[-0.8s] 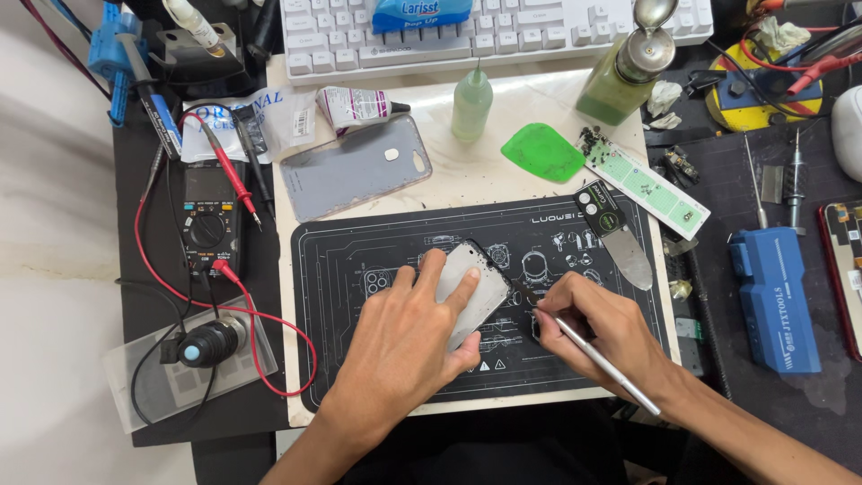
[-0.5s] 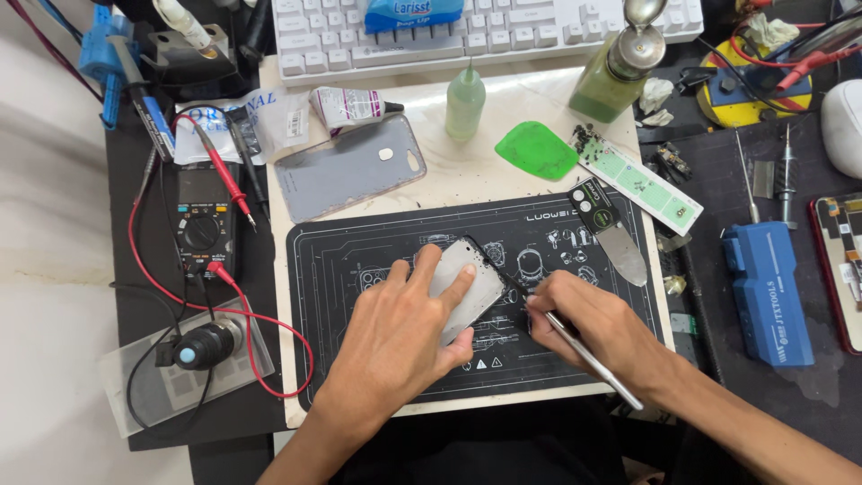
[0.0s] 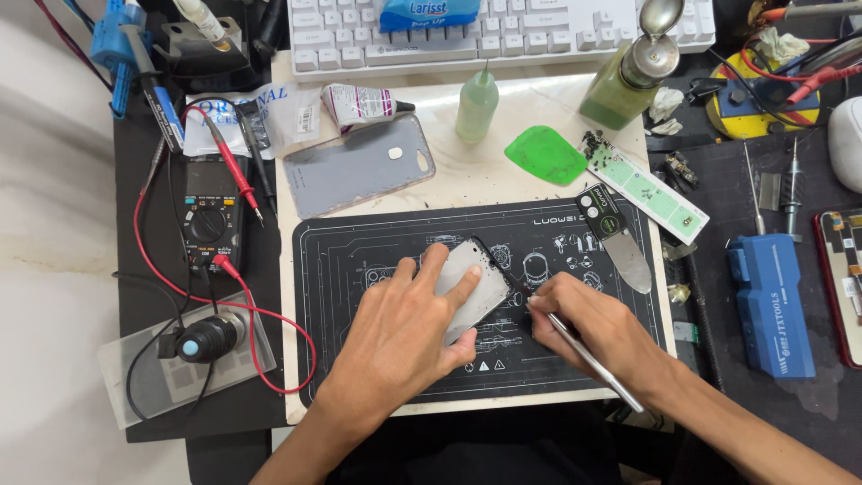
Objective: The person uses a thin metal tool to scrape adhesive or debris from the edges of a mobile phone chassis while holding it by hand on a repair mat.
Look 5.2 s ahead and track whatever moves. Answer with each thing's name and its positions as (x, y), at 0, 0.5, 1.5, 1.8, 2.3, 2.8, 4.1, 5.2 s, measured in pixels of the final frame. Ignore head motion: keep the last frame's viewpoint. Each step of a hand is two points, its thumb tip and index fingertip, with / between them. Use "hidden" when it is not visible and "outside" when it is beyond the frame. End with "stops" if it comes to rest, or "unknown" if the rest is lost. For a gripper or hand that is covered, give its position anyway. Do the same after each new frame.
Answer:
grey phone chassis: (459, 294) (460, 294) (459, 291) (460, 291) (462, 292) (465, 295) (479, 268) (508, 275)
thin silver craft knife: (580, 350) (576, 350) (577, 350) (577, 354) (573, 357) (573, 356) (616, 298) (606, 312)
left hand: (466, 340)/(471, 271) (467, 340)/(472, 271) (469, 336)/(473, 267) (470, 336)/(472, 267) (468, 338)/(471, 271) (468, 348)/(472, 273) (480, 323)/(491, 246) (509, 336)/(513, 258)
right hand: (534, 325)/(541, 303) (531, 322)/(537, 302) (531, 325)/(540, 306) (532, 328)/(545, 314) (531, 327)/(542, 315) (527, 322)/(546, 312) (577, 257)/(559, 245) (556, 269)/(568, 264)

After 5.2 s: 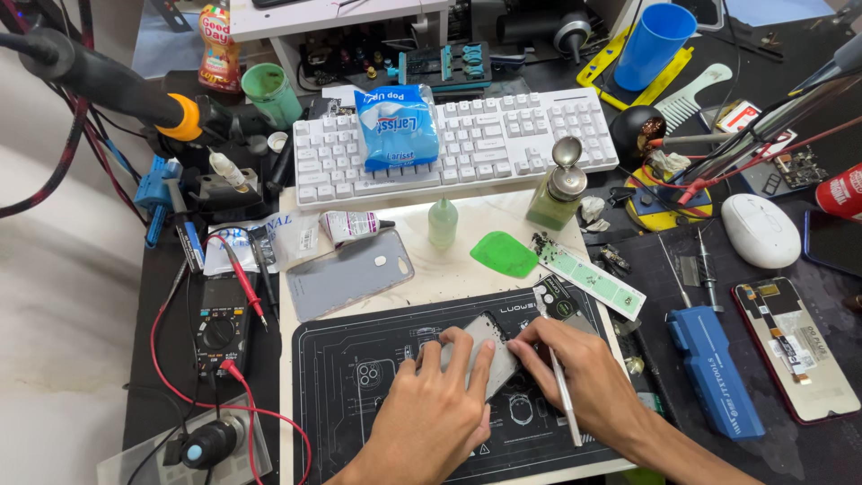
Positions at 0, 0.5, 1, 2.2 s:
right hand: (515, 350)/(525, 345) (519, 362)/(528, 354) (522, 359)/(533, 350) (536, 342)/(542, 332)

